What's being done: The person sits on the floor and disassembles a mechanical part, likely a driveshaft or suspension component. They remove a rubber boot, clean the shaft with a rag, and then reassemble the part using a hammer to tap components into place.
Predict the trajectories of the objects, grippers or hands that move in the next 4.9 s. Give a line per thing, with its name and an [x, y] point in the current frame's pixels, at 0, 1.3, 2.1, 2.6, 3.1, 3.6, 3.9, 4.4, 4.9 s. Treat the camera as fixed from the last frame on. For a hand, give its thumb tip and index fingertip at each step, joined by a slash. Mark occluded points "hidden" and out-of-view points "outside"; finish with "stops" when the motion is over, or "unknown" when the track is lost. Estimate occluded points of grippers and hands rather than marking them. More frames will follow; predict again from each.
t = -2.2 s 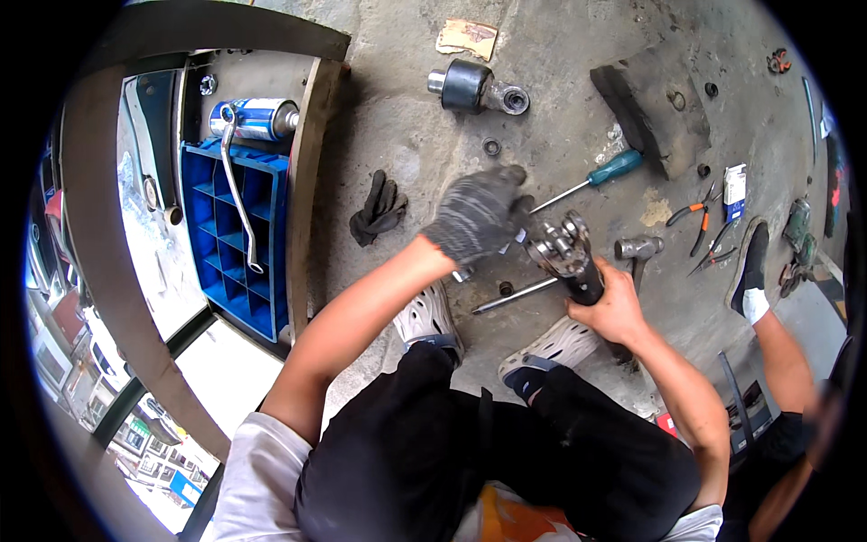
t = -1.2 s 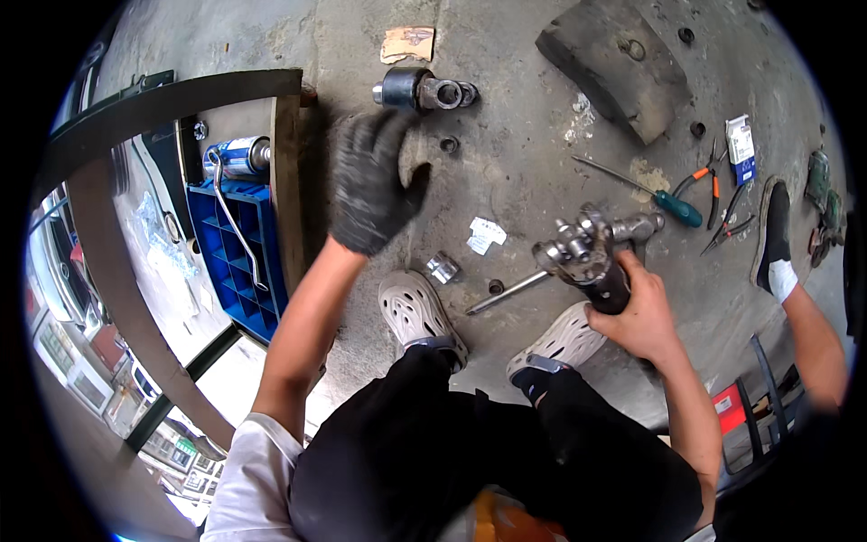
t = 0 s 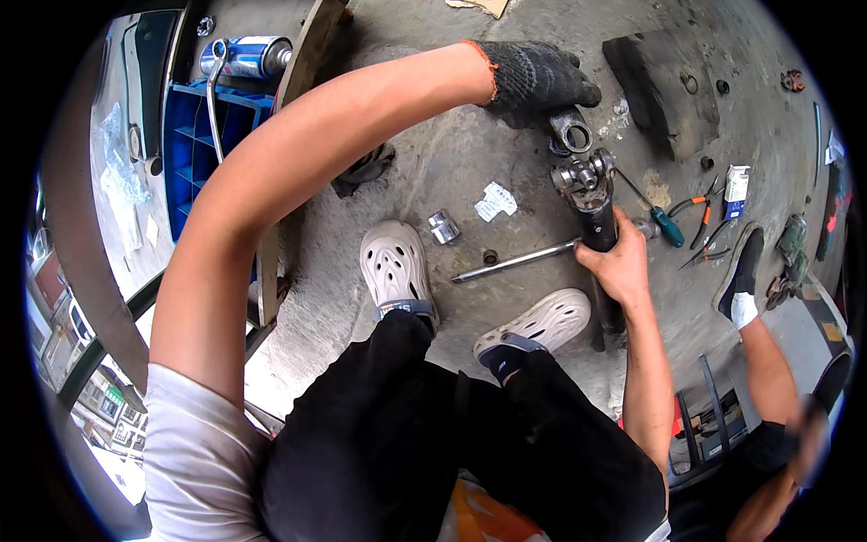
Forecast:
black driveshaft with universal joint: [600, 233] [608, 268] [596, 298] [596, 302] [601, 305] [598, 274] [591, 269] [580, 255] [581, 256]
metal slip yoke with black collar: [562, 119] [554, 138] [568, 202] [573, 219] [568, 209] [568, 222] [565, 224] [551, 214] [536, 203]
left hand: [529, 106]/[585, 98] [515, 119]/[585, 101] [531, 181]/[600, 133] [551, 197]/[606, 148] [530, 180]/[600, 138] [536, 187]/[607, 144] [534, 189]/[607, 146] [508, 188]/[597, 149] [499, 173]/[587, 139]
right hand: [582, 245]/[599, 215] [580, 276]/[603, 219] [602, 276]/[591, 252] [603, 282]/[594, 254] [590, 270]/[592, 251] [548, 273]/[575, 231] [542, 272]/[575, 222] [533, 260]/[577, 205] [536, 266]/[571, 204]

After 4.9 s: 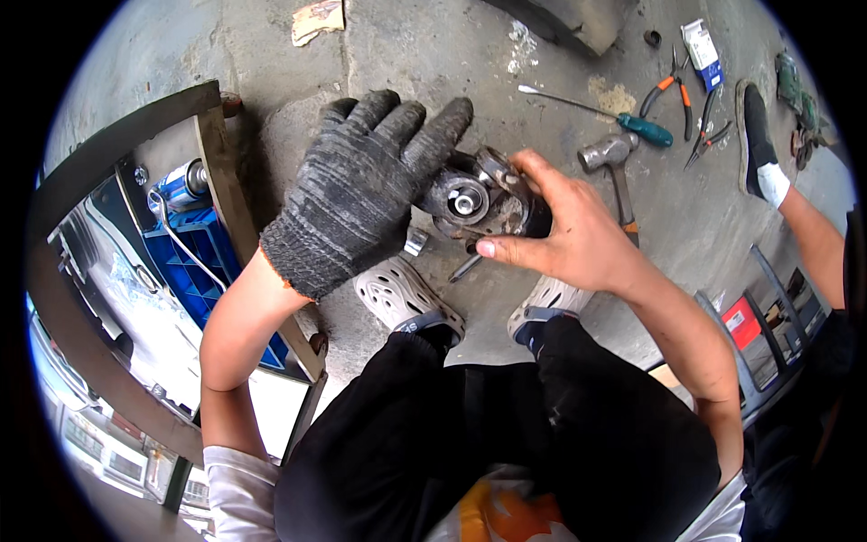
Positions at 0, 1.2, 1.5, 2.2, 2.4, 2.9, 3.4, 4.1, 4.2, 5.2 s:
black driveshaft with universal joint: [536, 217] [582, 243] [584, 252] [595, 254] [594, 255] [593, 254] [595, 252] [593, 250] [594, 251] [580, 240]
metal slip yoke with black collar: [444, 194] [452, 150] [424, 145] [415, 134] [410, 132] [414, 130] [410, 129] [411, 133] [411, 134] [427, 146]
left hand: [405, 178]/[461, 97] [444, 167]/[510, 98] [405, 166]/[457, 80] [412, 170]/[460, 65] [395, 159]/[455, 67] [387, 153]/[458, 72] [378, 147]/[453, 70] [383, 150]/[455, 77] [387, 150]/[458, 76] [413, 167]/[476, 103]
right hand: [483, 253]/[507, 164] [539, 261]/[508, 185] [529, 268]/[532, 190] [542, 286]/[541, 203] [543, 288]/[537, 204] [541, 287]/[536, 201] [543, 280]/[522, 213] [536, 293]/[519, 209] [540, 294]/[519, 212] [532, 276]/[509, 197]

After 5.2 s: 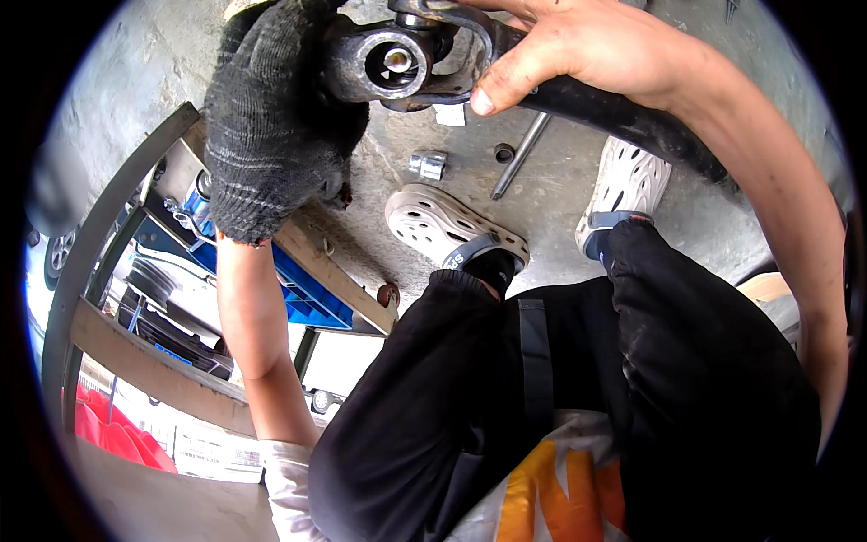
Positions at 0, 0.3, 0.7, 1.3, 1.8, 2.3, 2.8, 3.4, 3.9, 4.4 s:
black driveshaft with universal joint: [589, 104] [590, 105] [595, 102] [599, 89] [595, 83] [581, 75] [565, 77] [548, 67] [562, 68] [542, 47]
metal slip yoke with black collar: [352, 62] [353, 61] [378, 53] [360, 42] [360, 38] [375, 37] [399, 40] [425, 28] [430, 14] [436, 10]
long steel socket extension bar: [522, 154] [522, 154] [522, 154] [522, 154] [522, 154] [522, 154] [522, 154] [522, 154] [572, 165] [548, 183]
left hand: [360, 90]/outside [367, 93]/[383, 1] [379, 77]/outside [354, 61]/outside [360, 65]/outside [378, 62]/outside [398, 62]/outside [388, 37]/outside [416, 29]/outside [392, 29]/outside
right hand: [525, 166]/[481, 78] [548, 149]/[475, 82] [528, 143]/[475, 59] [521, 124]/[467, 72] [507, 111]/[462, 72] [499, 93]/[453, 42] [467, 70]/[440, 45] [618, 40]/[620, 35] [601, 164]/[594, 154] [550, 120]/[530, 111]

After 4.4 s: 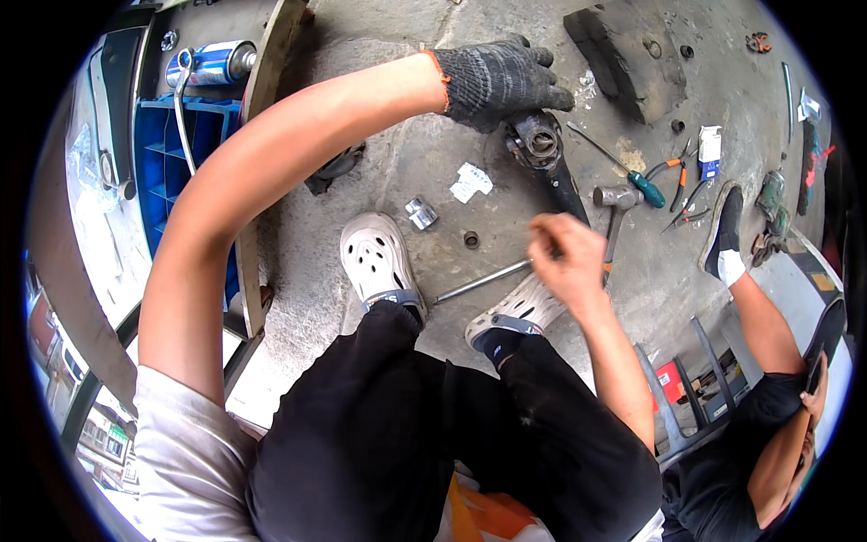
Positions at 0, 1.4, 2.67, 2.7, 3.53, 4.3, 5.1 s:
black driveshaft with universal joint: [565, 196] [568, 214] [561, 210] stops
metal slip yoke with black collar: [530, 126] [535, 123] [527, 122] [532, 121] [531, 117] [527, 119] [503, 117]
teal-handled screwdriver: [625, 169] [642, 225] [597, 219] [602, 221] [409, 233] [489, 269] [681, 147]
right hand: [530, 238]/[523, 226] [662, 275]/[676, 252] [621, 268]/[632, 242] [622, 273]/[635, 248] [446, 263]/[440, 229] [525, 284]/[525, 261] [584, 249]/[608, 238]

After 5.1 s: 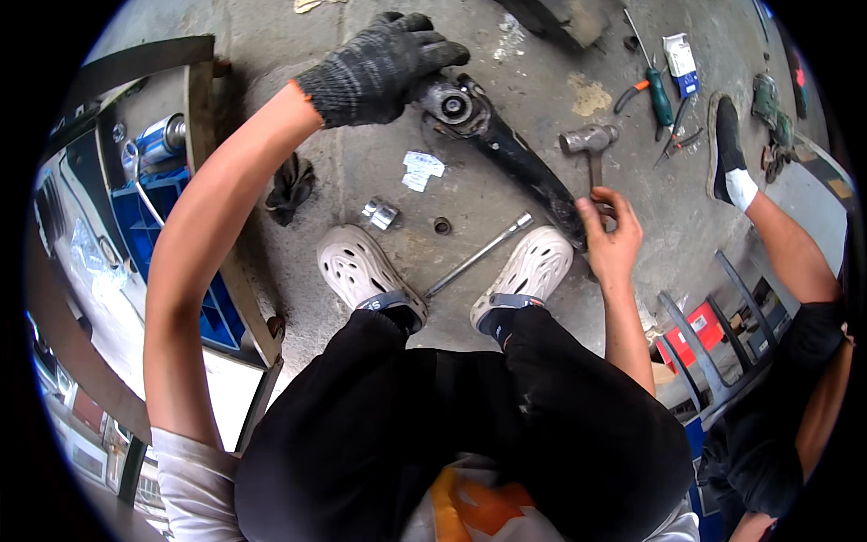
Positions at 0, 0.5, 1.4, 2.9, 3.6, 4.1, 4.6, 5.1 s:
black driveshaft with universal joint: [526, 168] [540, 185] [524, 158] [513, 165] [554, 177] [554, 177] [554, 184] [565, 191]
metal slip yoke with black collar: [432, 93] [423, 97] [426, 77] [420, 101] [437, 59] [438, 54] [436, 49] [445, 48]
ball-peen hammer: [593, 163] [602, 122] [619, 124] [619, 124] [612, 105] [522, 75] [555, 44] [516, 56]
left hand: [404, 81]/[460, 52] [405, 86]/[462, 60] [401, 67]/[469, 39] [538, 157]/[493, 153] [522, 117]/[432, 123] [498, 80]/[421, 87] [499, 71]/[419, 91] [507, 77]/[422, 84]
right hand: [569, 206]/[595, 188] [623, 170]/[637, 160] [530, 198]/[551, 150] [553, 205]/[572, 160] [628, 133]/[626, 115] [531, 100]/[520, 69] [553, 65]/[528, 65] [511, 75]/[503, 93]

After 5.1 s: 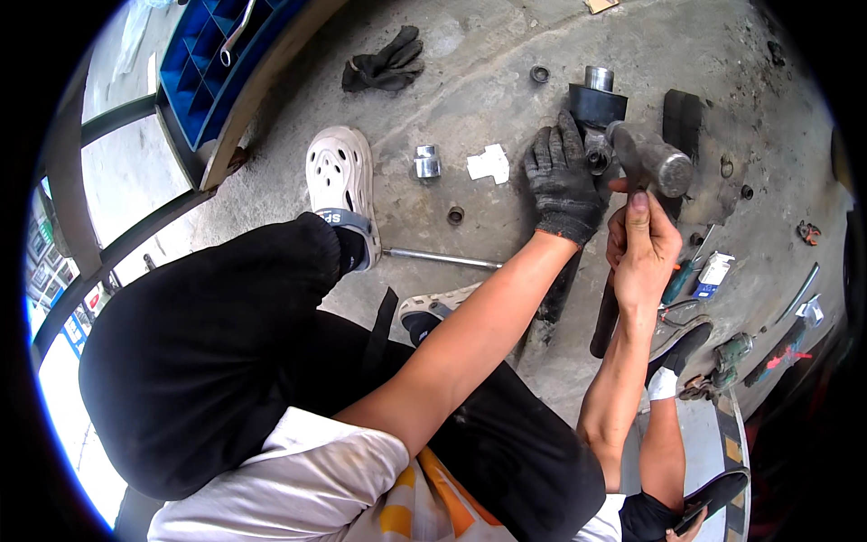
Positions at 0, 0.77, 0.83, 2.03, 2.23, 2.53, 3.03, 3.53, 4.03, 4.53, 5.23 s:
black driveshaft with universal joint: [564, 278] [570, 257] [571, 256] [565, 253] [570, 252] [569, 251] [567, 242] [559, 277] [563, 272] [563, 265] [563, 253]
ball-peen hammer: [642, 176] [621, 164] [630, 163] [620, 155] [620, 158] [618, 153] [608, 149] [636, 182] [622, 174] [621, 168] [609, 156]
right hand: [631, 186]/[607, 185] [618, 176]/[600, 184] [625, 175]/[603, 180] [610, 170]/[591, 181] [613, 174]/[595, 186] [611, 166]/[595, 178] [606, 166]/[593, 176] [633, 192]/[605, 194] [621, 184]/[602, 193] [616, 182]/[597, 199] [609, 171]/[597, 188]

